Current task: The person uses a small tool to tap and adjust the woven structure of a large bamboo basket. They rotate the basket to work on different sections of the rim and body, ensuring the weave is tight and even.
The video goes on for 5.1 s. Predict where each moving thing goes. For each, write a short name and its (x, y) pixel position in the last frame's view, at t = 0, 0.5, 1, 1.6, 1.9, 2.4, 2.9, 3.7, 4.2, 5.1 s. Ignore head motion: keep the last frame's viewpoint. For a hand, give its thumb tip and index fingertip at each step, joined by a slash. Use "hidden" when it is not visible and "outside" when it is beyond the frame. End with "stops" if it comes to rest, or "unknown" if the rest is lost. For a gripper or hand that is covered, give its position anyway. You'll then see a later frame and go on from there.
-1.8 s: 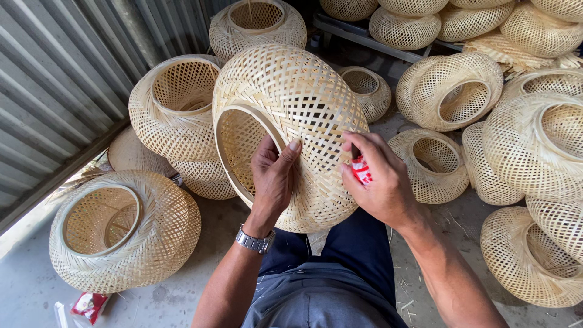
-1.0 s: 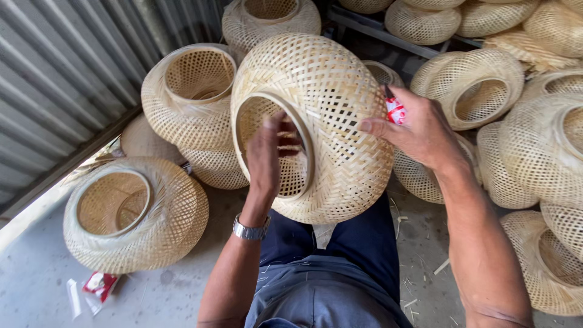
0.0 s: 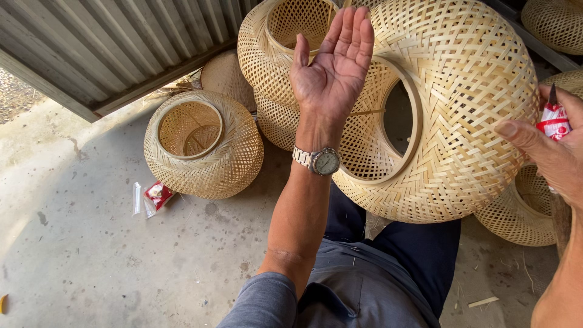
left hand: (301, 33)/(343, 9) (302, 38)/(342, 13) (307, 39)/(347, 16) (308, 42)/(349, 17) stops
right hand: (498, 128)/(527, 92) (497, 128)/(518, 93) (496, 131)/(513, 99) (496, 132)/(516, 98) stops

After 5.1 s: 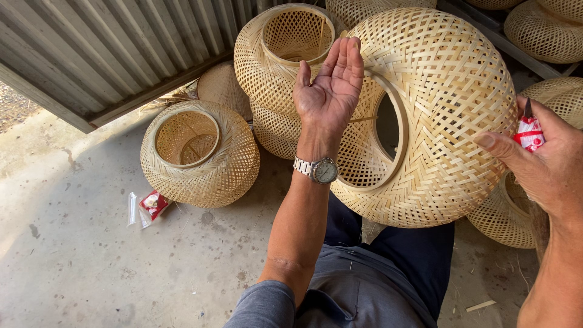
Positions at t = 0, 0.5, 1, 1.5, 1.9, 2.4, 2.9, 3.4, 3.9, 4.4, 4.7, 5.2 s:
large woven bamboo basket: (416, 117) (417, 117) (415, 123) (428, 137) (400, 122) (406, 112) (412, 126) (409, 129) (400, 107) (389, 109) (405, 117) (419, 135)
small knife with red-and-white wrapped wooden handle: (529, 135) (530, 135) (530, 145) (547, 198) (459, 261) (492, 240) (476, 210) (460, 207) (506, 208) (484, 183) (516, 203) (482, 193)
left hand: (303, 61)/(340, 39) (303, 62)/(338, 41) (311, 75)/(345, 69) (374, 85)/(394, 98) (392, 92)/(402, 87) (394, 106)/(401, 93) (419, 127)/(416, 104) (419, 130)/(418, 107) (400, 127)/(402, 107) (386, 140)/(386, 120) (376, 124)/(383, 112) (377, 128)/(386, 122)
right hand: (480, 139)/(497, 103) (481, 137)/(499, 103) (483, 147)/(505, 121) (503, 196)/(529, 157) (483, 227)/(462, 212) (463, 225)/(485, 206) (454, 190)/(488, 177) (445, 194)/(476, 180) (473, 192)/(500, 168) (454, 174)/(478, 145) (471, 189)/(520, 149) (447, 183)/(474, 144)

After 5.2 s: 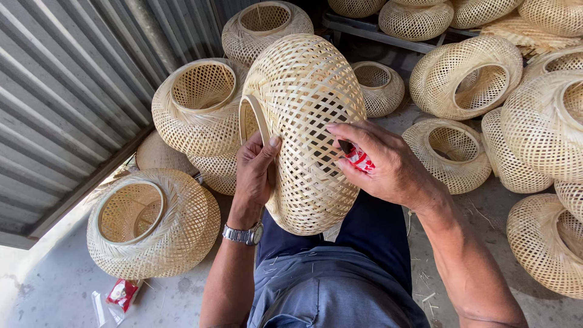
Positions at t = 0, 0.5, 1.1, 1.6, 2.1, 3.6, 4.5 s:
large woven bamboo basket: (303, 133) (299, 126) (291, 121) (296, 127) (293, 131) (302, 126) (308, 136)
small knife with red-and-white wrapped wooden handle: (360, 160) (370, 163) (380, 163) (383, 145) (399, 173) (417, 146) (361, 165)
left hand: (273, 140)/(283, 131) (282, 148)/(285, 136) (279, 155)/(280, 135) (300, 176)/(300, 159) (266, 128)/(273, 119) (268, 130)/(275, 126) (268, 128)/(277, 130)
right hand: (338, 163)/(332, 127) (345, 162)/(352, 129) (348, 160)/(366, 120) (354, 164)/(369, 109) (368, 176)/(383, 136) (379, 148)/(395, 102) (341, 166)/(338, 133)

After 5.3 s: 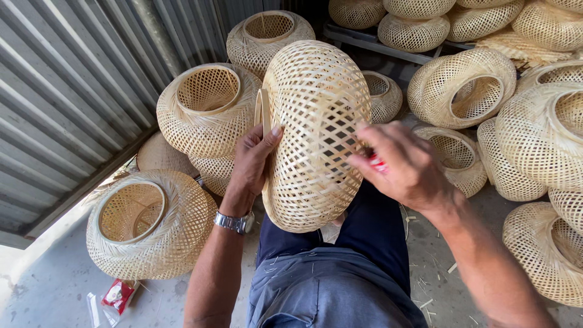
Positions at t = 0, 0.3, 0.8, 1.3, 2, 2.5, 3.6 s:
large woven bamboo basket: (314, 135) (309, 122) (305, 133) (308, 133) (283, 103) (296, 100) (304, 137)
small knife with red-and-white wrapped wooden handle: (377, 164) (403, 152) (397, 175) (400, 182) (385, 215) (384, 214) (397, 205)
left hand: (276, 129)/(284, 132) (302, 158)/(297, 157) (292, 182)/(297, 161) (265, 131)/(270, 132) (328, 144)/(329, 135) (246, 116)/(266, 125) (236, 170)/(252, 152)
right hand: (347, 159)/(362, 124) (375, 152)/(391, 116) (363, 185)/(394, 135) (369, 190)/(396, 146) (375, 189)/(369, 184) (376, 191)/(369, 188) (393, 185)/(391, 161)

